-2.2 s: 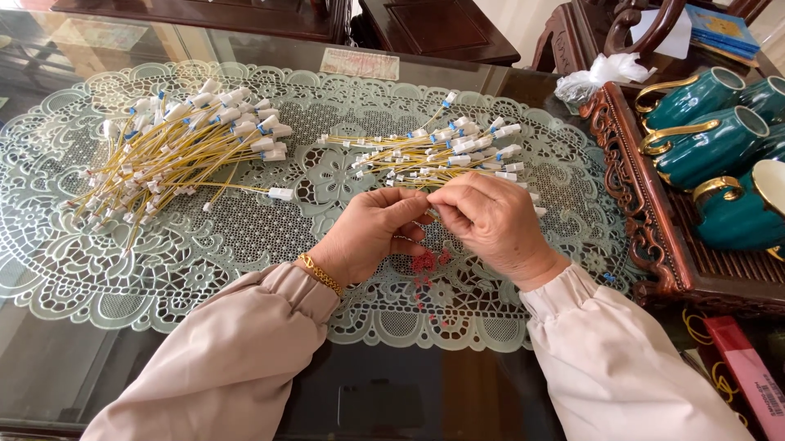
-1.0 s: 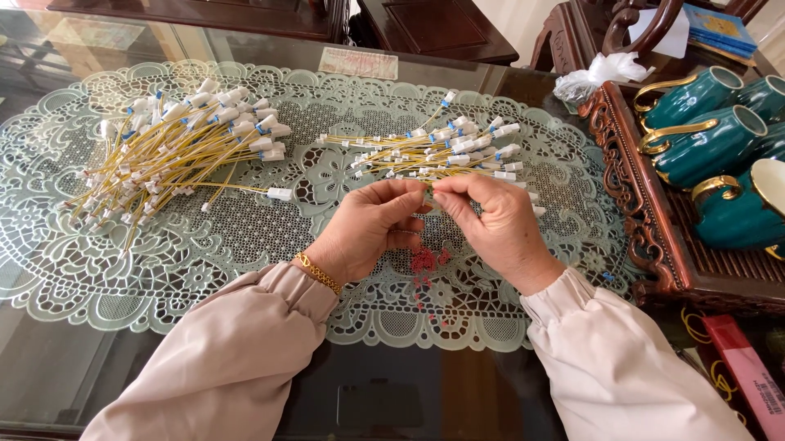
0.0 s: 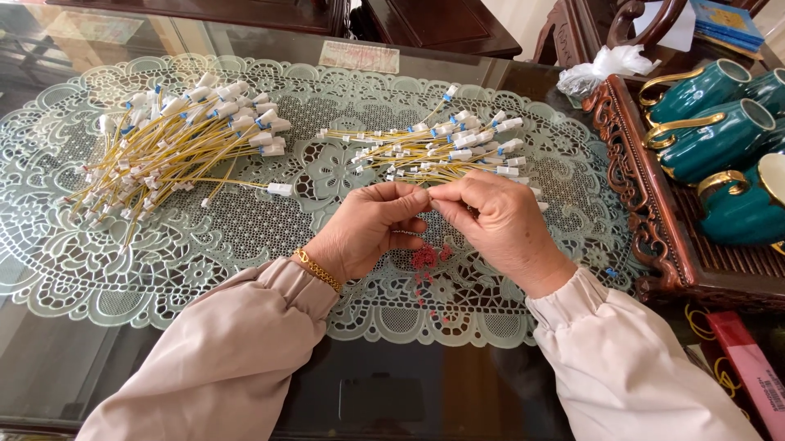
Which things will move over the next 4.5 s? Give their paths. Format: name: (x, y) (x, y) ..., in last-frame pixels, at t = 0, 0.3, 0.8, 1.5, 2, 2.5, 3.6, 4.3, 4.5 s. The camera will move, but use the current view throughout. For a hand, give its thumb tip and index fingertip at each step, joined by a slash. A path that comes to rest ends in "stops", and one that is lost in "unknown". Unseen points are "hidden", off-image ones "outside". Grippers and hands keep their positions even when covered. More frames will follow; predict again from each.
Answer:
yellow wire with white connectors: (471, 196) (472, 194) (471, 182) (234, 184) (235, 179) stops
yellow wire with white connectors: hidden hidden hidden (464, 182) (464, 178) (449, 184) (460, 197) (462, 205) (458, 205)
left hand: (425, 192)/(425, 201) (428, 190)/(428, 199) (431, 185)/(431, 193) (214, 175)/(189, 136) (321, 175)/(328, 168) (411, 187)/(412, 199) (403, 191)/(403, 189) (401, 193)/(396, 195) (403, 195)/(395, 197)
right hand: (437, 197)/(428, 196) (443, 195)/(433, 193) (445, 185)/(431, 185) (456, 182)/(465, 183) (459, 175)/(457, 172) (449, 185)/(450, 182) (420, 242)/(419, 247) (418, 233)/(422, 231) (424, 228)/(426, 225)

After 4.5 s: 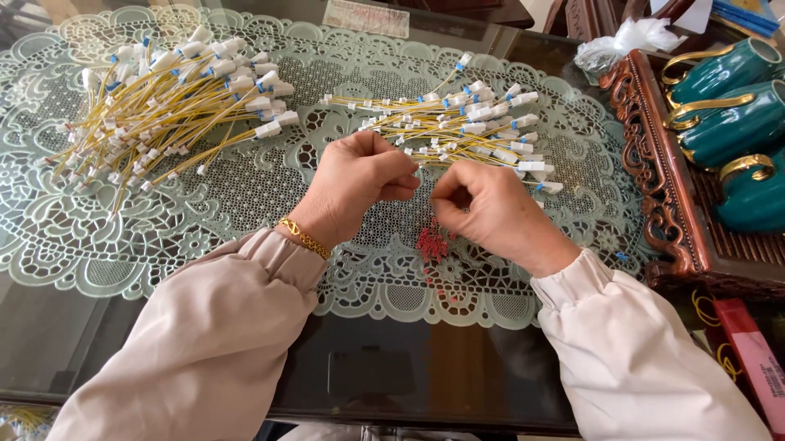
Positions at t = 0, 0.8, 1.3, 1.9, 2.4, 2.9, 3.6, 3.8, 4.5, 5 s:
yellow wire with white connectors: (472, 179) (484, 172) (486, 173) (486, 173) (487, 182) stops
left hand: (414, 165)/(405, 168) (419, 170)/(416, 158) (437, 184)/(436, 181) (429, 180)/(431, 180) (435, 194)/(436, 196) (437, 187)/(439, 184) (438, 188)/(437, 162) (437, 188)/(436, 163) (438, 184)/(431, 152) (437, 187)/(431, 152)
right hand: (434, 202)/(435, 199) (446, 185)/(437, 189) (446, 169)/(440, 173) (448, 177)/(440, 181) (444, 186)/(439, 183) (450, 178)/(444, 179) (443, 185)/(441, 186) (443, 181)/(441, 183) (452, 181)/(446, 178) (450, 187)/(442, 186)

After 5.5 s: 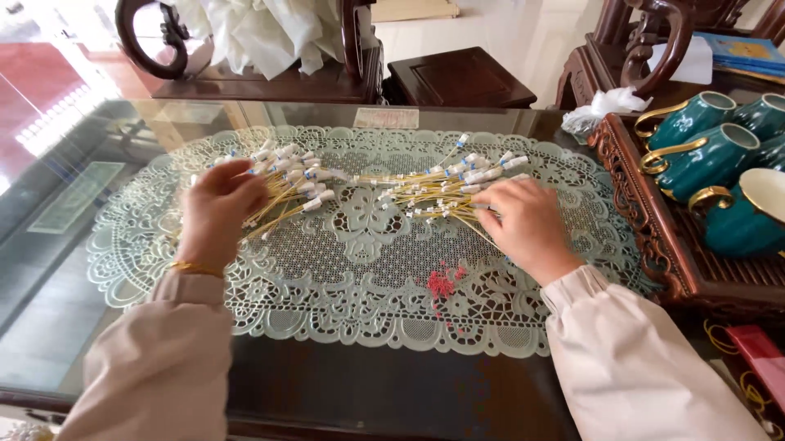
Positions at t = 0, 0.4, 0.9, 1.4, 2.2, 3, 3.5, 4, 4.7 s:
yellow wire with white connectors: (488, 235) (485, 227) (467, 222) (461, 217) (470, 226) (467, 219) (462, 220) (465, 223) (485, 215)
left hand: (262, 180)/(246, 163) (336, 198)/(339, 175) (436, 215)/(436, 199) (439, 212)/(438, 211) (443, 212)/(447, 221) (428, 192)/(433, 202) (421, 194)/(426, 204) (427, 198)/(429, 205) (434, 211)/(438, 208)
right hand: (479, 211)/(475, 200) (462, 213)/(466, 206) (467, 192)/(463, 189) (459, 214)/(453, 199) (468, 210)/(463, 200) (449, 252)/(445, 251) (414, 265)/(417, 264) (417, 266)/(421, 262) (451, 221)/(454, 198)

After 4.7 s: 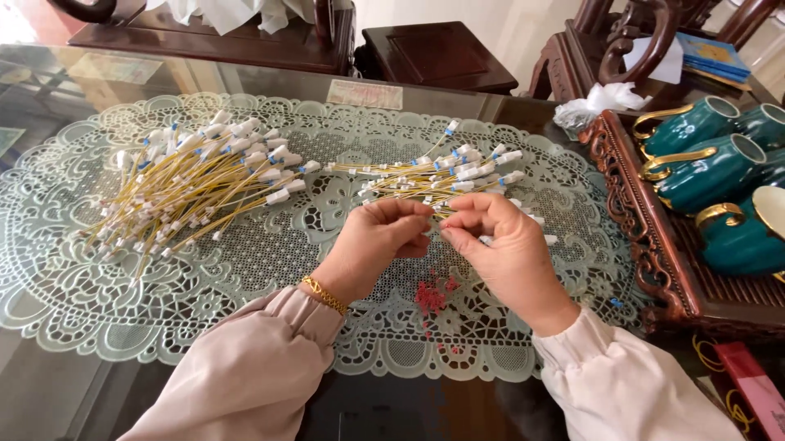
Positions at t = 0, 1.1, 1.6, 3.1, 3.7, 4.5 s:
yellow wire with white connectors: (483, 225) (482, 228) (483, 229) (483, 236) (485, 230) (238, 203)
left hand: (426, 219)/(429, 214) (433, 220)/(438, 227) (436, 223)/(440, 228) (438, 230)/(436, 208) (442, 229)/(443, 202) (221, 189)/(211, 151)
right hand: (447, 233)/(451, 206) (451, 228)/(445, 214) (452, 224)/(441, 216) (447, 232)/(442, 231) (452, 234)/(443, 230) (459, 241)/(477, 247)

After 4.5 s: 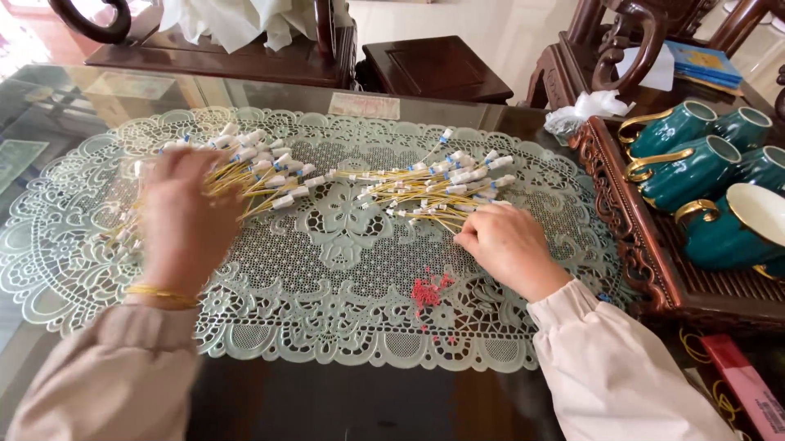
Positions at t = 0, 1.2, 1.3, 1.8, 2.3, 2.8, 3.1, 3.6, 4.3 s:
yellow wire with white connectors: (459, 232) (455, 218) (455, 221) (464, 226) (469, 232) (474, 234) stops
left hand: (232, 193)/(223, 158) (409, 218)/(408, 212) (411, 226)/(411, 222) (402, 214)/(398, 220) (404, 218)/(407, 217) (428, 237)/(431, 237) (424, 235)/(427, 238) (423, 228)/(427, 232) (426, 233)/(432, 232)
right hand: (454, 241)/(472, 246) (458, 223)/(458, 226) (458, 213)/(457, 221) (427, 266)/(433, 264) (427, 258)/(431, 256) (438, 221)/(433, 232) (434, 223)/(430, 228) (431, 225)/(423, 223) (433, 224)/(428, 220)

